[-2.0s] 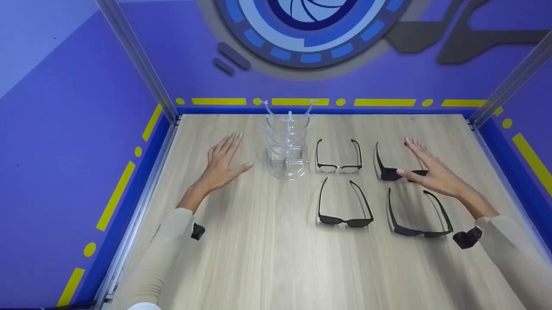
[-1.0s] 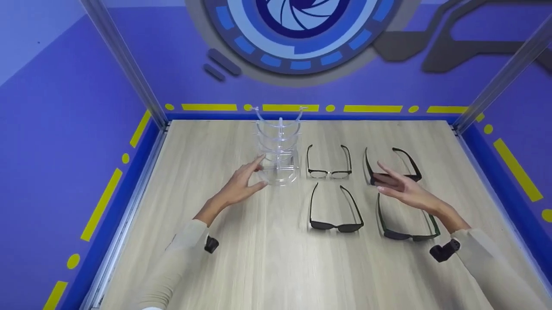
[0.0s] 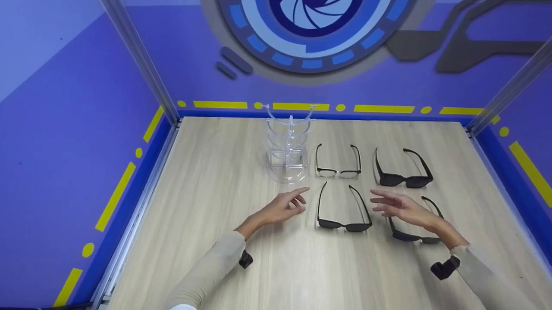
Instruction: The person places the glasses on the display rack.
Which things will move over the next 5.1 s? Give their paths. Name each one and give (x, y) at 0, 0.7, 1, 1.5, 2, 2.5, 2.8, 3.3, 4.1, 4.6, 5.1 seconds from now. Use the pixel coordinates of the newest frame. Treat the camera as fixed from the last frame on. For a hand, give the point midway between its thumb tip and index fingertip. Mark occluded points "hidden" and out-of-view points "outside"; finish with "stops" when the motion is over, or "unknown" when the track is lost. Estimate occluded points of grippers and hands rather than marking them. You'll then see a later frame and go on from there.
black slim-framed sunglasses: (344, 226) (344, 226) (344, 226) (342, 227) (342, 228) (337, 226) (331, 226) (322, 229) (314, 224) (310, 219) (303, 208)
left hand: (309, 201) (322, 207) (322, 208) (322, 211) (322, 212) (315, 208) (310, 209) (300, 211) (292, 207) (288, 203) (281, 193)
right hand: (377, 201) (371, 208) (368, 211) (368, 214) (369, 214) (365, 212) (359, 213) (350, 216) (342, 211) (338, 205) (332, 194)

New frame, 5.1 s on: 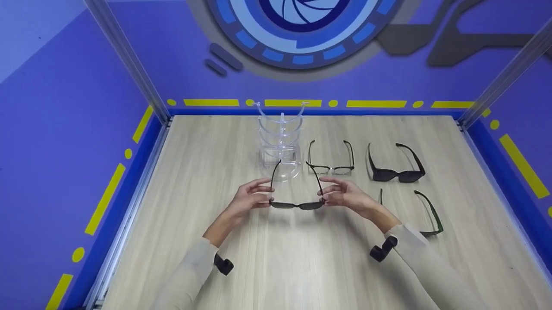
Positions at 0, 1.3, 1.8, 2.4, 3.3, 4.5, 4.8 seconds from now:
black slim-framed sunglasses: (297, 206) (285, 170) (284, 164) stops
left hand: (274, 191) (264, 163) (264, 157) stops
right hand: (326, 191) (311, 160) (310, 155) (305, 153) stops

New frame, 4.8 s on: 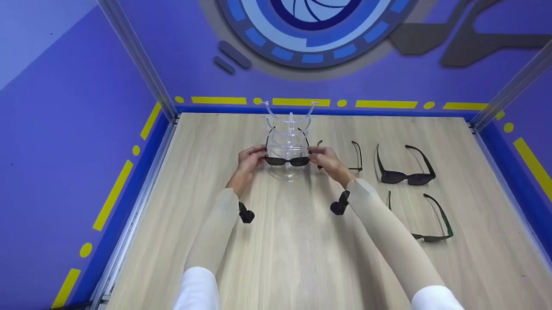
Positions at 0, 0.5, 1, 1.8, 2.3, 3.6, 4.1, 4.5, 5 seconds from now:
left hand: (270, 153) (269, 154) (268, 155) (269, 154) (268, 154) (279, 180) (304, 190) (326, 192) (353, 202)
right hand: (312, 156) (312, 157) (312, 158) (314, 155) (314, 156) (347, 182) (375, 179) (404, 185) (440, 192)

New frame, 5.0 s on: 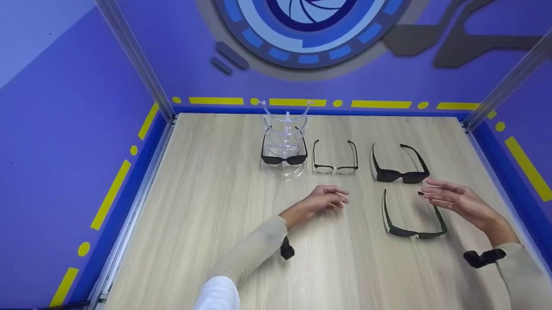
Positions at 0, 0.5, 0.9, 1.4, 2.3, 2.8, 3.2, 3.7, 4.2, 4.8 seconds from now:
green-framed sunglasses: (417, 234) (417, 234) (417, 234) (417, 234) (414, 236) (404, 236) (390, 233) (370, 233) (350, 236) (329, 230)
left hand: (349, 200) (375, 216) (382, 217) (389, 220) (387, 220) (377, 217) (365, 215) (345, 213) (326, 217) (306, 210)
right hand: (433, 190) (451, 201) (452, 210) (445, 217) (441, 222) (432, 220) (420, 218) (400, 216) (379, 217) (358, 213)

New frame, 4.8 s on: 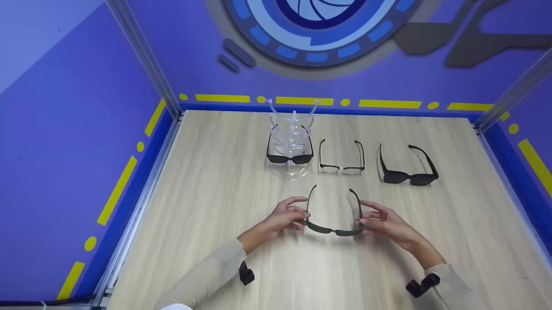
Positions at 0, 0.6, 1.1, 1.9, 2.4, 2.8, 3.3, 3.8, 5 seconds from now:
green-framed sunglasses: (334, 232) (322, 224) (314, 218) (309, 201) (307, 193) (303, 186) (298, 178) (294, 172) (292, 156)
left hand: (311, 211) (300, 207) (292, 203) (284, 189) (280, 180) (277, 174) (272, 165) (269, 159) (269, 147)
right hand: (364, 214) (353, 210) (346, 205) (339, 185) (337, 180) (336, 174) (330, 165) (327, 159) (323, 148)

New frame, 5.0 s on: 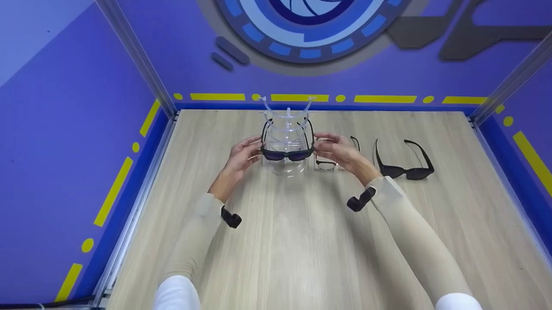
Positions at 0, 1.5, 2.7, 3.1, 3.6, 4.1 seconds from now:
left hand: (264, 144) (267, 138) (261, 141) (255, 148) (260, 163) (279, 172)
right hand: (318, 144) (315, 141) (320, 145) (324, 150) (340, 168) (360, 178)

